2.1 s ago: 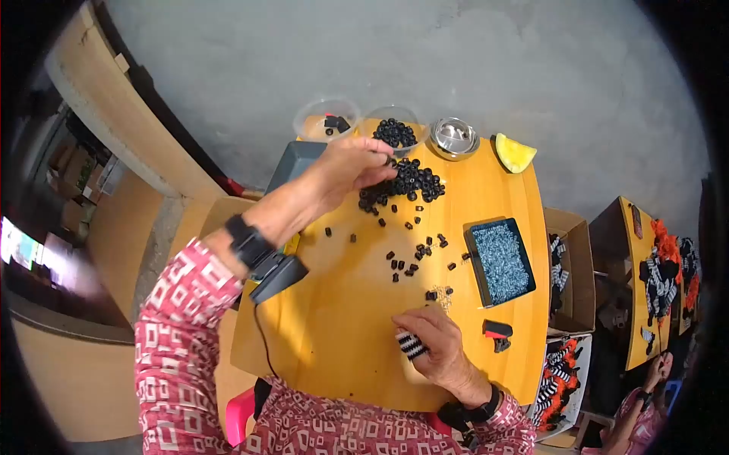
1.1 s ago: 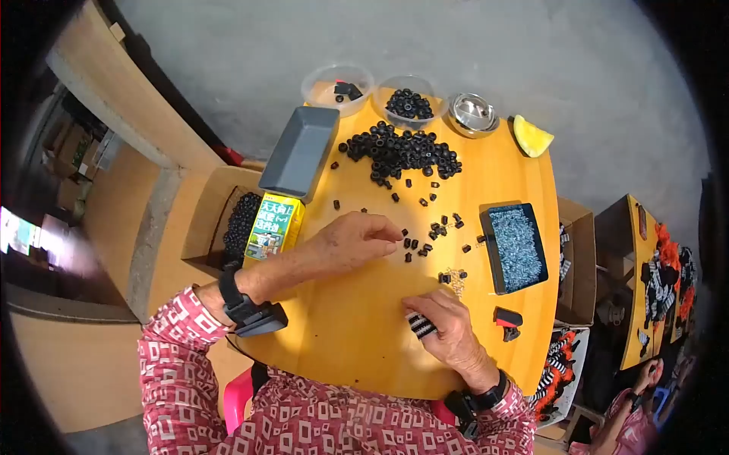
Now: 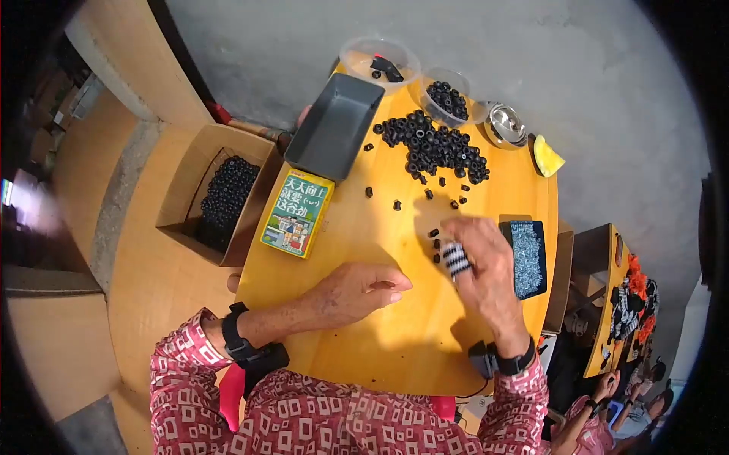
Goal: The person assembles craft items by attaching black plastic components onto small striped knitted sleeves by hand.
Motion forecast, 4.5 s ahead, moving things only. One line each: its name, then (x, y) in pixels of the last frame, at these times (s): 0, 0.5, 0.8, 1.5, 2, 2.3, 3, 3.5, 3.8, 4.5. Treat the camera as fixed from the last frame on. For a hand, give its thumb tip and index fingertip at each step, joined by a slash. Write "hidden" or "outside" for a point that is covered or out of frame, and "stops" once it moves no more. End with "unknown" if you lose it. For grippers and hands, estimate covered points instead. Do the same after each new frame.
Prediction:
round black plastic cord-lock shell: hidden hidden (377, 161) (368, 148) (409, 269) (396, 312) (387, 375) (384, 371) (388, 372) (375, 357)
left hand: (397, 296)/(403, 288) (394, 291)/(400, 284) (393, 290)/(400, 283) (390, 287)/(399, 283) (383, 273)/(393, 273) (389, 307)/(396, 306) (380, 378)/(386, 363) (378, 375)/(386, 362) (377, 373)/(388, 363) (371, 362)/(377, 352)
right hand: (455, 248)/(450, 226) (412, 183)/(426, 147) (417, 215)/(427, 175) (390, 178)/(377, 161) (418, 282)/(414, 265) (399, 322)/(398, 309) (393, 384)/(392, 384) (394, 378)/(391, 377) (393, 382)/(396, 378) (420, 366)/(419, 360)

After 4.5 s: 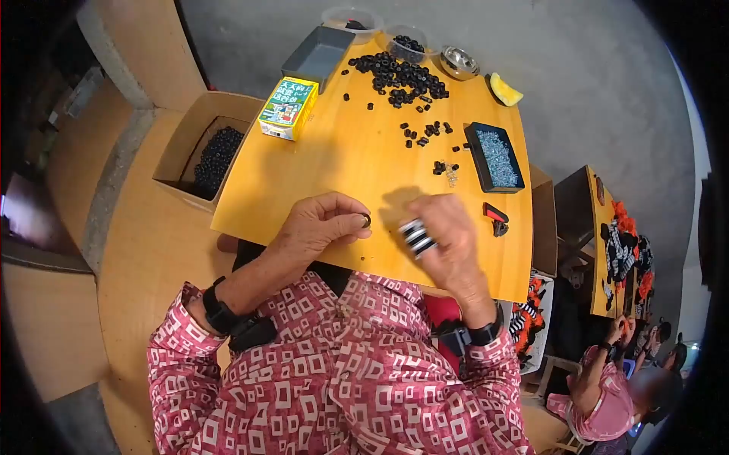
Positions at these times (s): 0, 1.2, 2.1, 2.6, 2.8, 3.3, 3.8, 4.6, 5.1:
round black plastic cord-lock shell: (366, 221) (365, 223) (365, 223) (368, 224) (372, 229) (373, 235) (374, 233) (362, 218) (356, 212)
tiny metal spring: hidden hidden hidden hidden (420, 207) (382, 242) (381, 241) (360, 222) hidden
left hand: (362, 222)/(367, 215) (361, 225)/(364, 218) (360, 227)/(365, 219) (364, 234)/(364, 222) (368, 237)/(371, 225) (368, 245)/(377, 229) (367, 241)/(375, 226) (357, 224)/(362, 213) (350, 217)/(358, 206)
right hand: (415, 225)/(412, 211) (455, 181)/(452, 169) (469, 196)/(462, 180) (452, 193)/(450, 183) (432, 212)/(430, 202) (392, 248)/(385, 234) (386, 250)/(385, 232) (383, 243)/(374, 211) (379, 96)/(382, 95)

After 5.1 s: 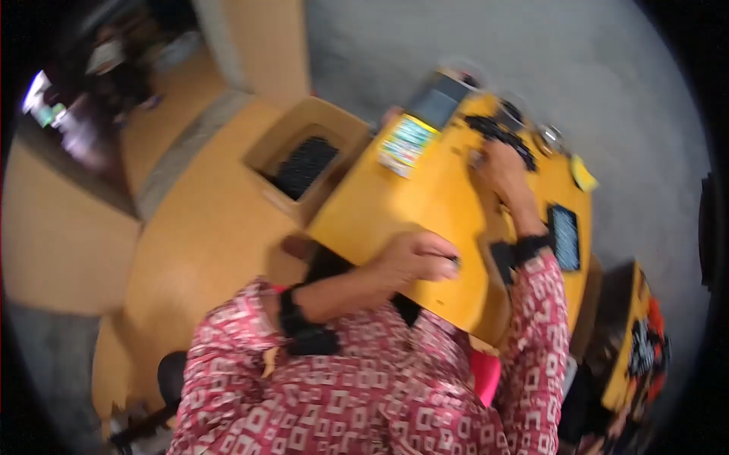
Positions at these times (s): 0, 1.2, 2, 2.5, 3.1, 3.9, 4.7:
round black plastic cord-lock shell: (454, 263) (443, 244) (444, 245) (449, 249) (449, 252) (448, 253) (454, 264)
small black plastic plunger: hidden (455, 254) (452, 260) (456, 264) (457, 265) (457, 269) (462, 277)
left hand: (452, 267)/(455, 258) (437, 246)/(442, 235) (445, 253)/(448, 241) (446, 255)/(448, 244) (449, 259)/(450, 247) (450, 262)/(449, 249) (451, 272)/(455, 259)
right hand: (484, 159)/(486, 158) (454, 266)/(462, 249) (458, 275)/(460, 250) (455, 275)/(462, 261) (463, 279)/(462, 260) (455, 278)/(464, 261) (464, 286)/(470, 273)

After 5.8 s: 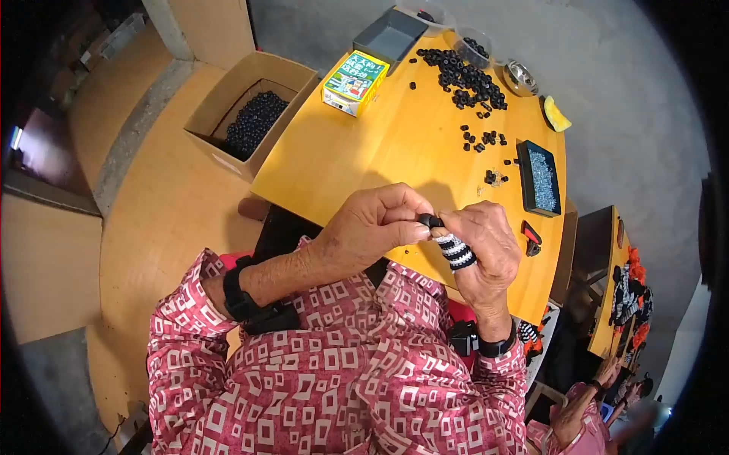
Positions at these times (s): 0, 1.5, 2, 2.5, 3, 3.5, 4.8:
round black plastic cord-lock shell: (425, 221) (417, 238) (416, 237) (421, 226) (426, 215) hidden (428, 223)
small black plastic plunger: (436, 222) (426, 240) (423, 238) hidden hidden hidden hidden
left hand: (422, 232)/(428, 219) (417, 244)/(425, 242) (414, 245)/(420, 239) (417, 231)/(421, 232) (423, 219)/(428, 222) (419, 216)/(428, 221) (420, 230)/(423, 229)
right hand: (440, 236)/(445, 217) (443, 253)/(437, 231) (434, 256)/(426, 229) (424, 245)/(428, 213) (429, 233)/(437, 191) (428, 236)/(429, 187) (431, 238)/(438, 223)

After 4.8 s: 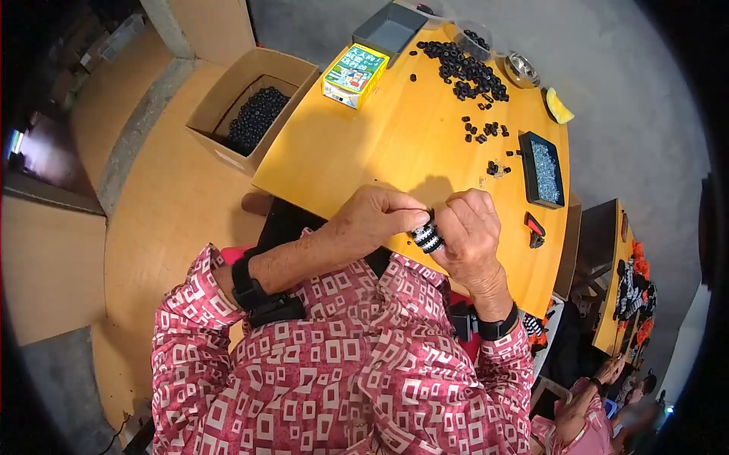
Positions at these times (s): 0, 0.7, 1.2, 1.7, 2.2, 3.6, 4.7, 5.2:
round black plastic cord-lock shell: (429, 214) (431, 211) (429, 209) (428, 207) (426, 210) (425, 200) stops
left hand: (421, 221)/(425, 221) (422, 215)/(429, 210) (418, 214)/(424, 213) (416, 211)/(421, 209) (419, 214)/(426, 215) (417, 196)/(423, 195) (421, 200)/(427, 192) (421, 209)/(427, 196)
right hand: (432, 230)/(439, 214) (436, 224)/(446, 215) (436, 226)/(444, 215) (438, 229)/(443, 207) (438, 228)/(438, 206) (429, 217)/(441, 216) (443, 217)/(449, 195) (452, 221)/(446, 197)

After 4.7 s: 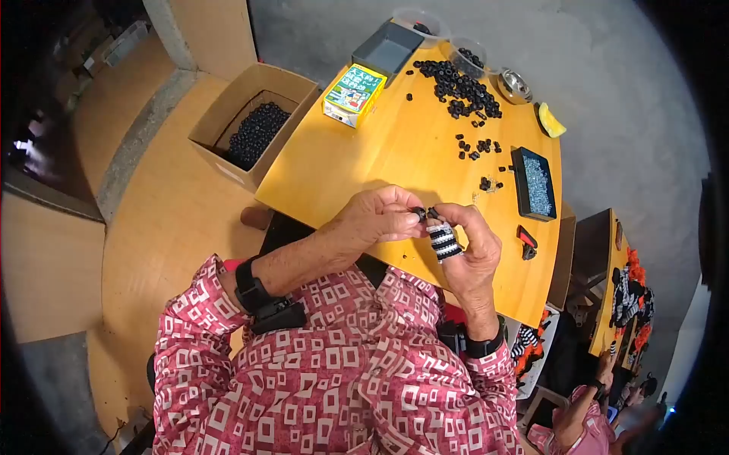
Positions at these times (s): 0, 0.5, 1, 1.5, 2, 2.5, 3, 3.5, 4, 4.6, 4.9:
left hand: (414, 216)/(421, 208) (415, 224)/(421, 212) (411, 224)/(416, 214) (412, 220)/(418, 213) (418, 215)/(424, 217) (414, 221)/(419, 217) (410, 221)/(413, 216) (416, 223)/(420, 222) (412, 224)/(415, 221) (409, 217)/(410, 215) (411, 216)/(415, 214)
right hand: (435, 232)/(441, 211) (444, 235)/(438, 213) (425, 233)/(426, 214) (420, 229)/(426, 204) (421, 227)/(432, 192) (427, 234)/(434, 201) (424, 234)/(431, 218) (427, 235)/(434, 218) (433, 240)/(435, 225) (421, 230)/(430, 217) (421, 231)/(428, 200)

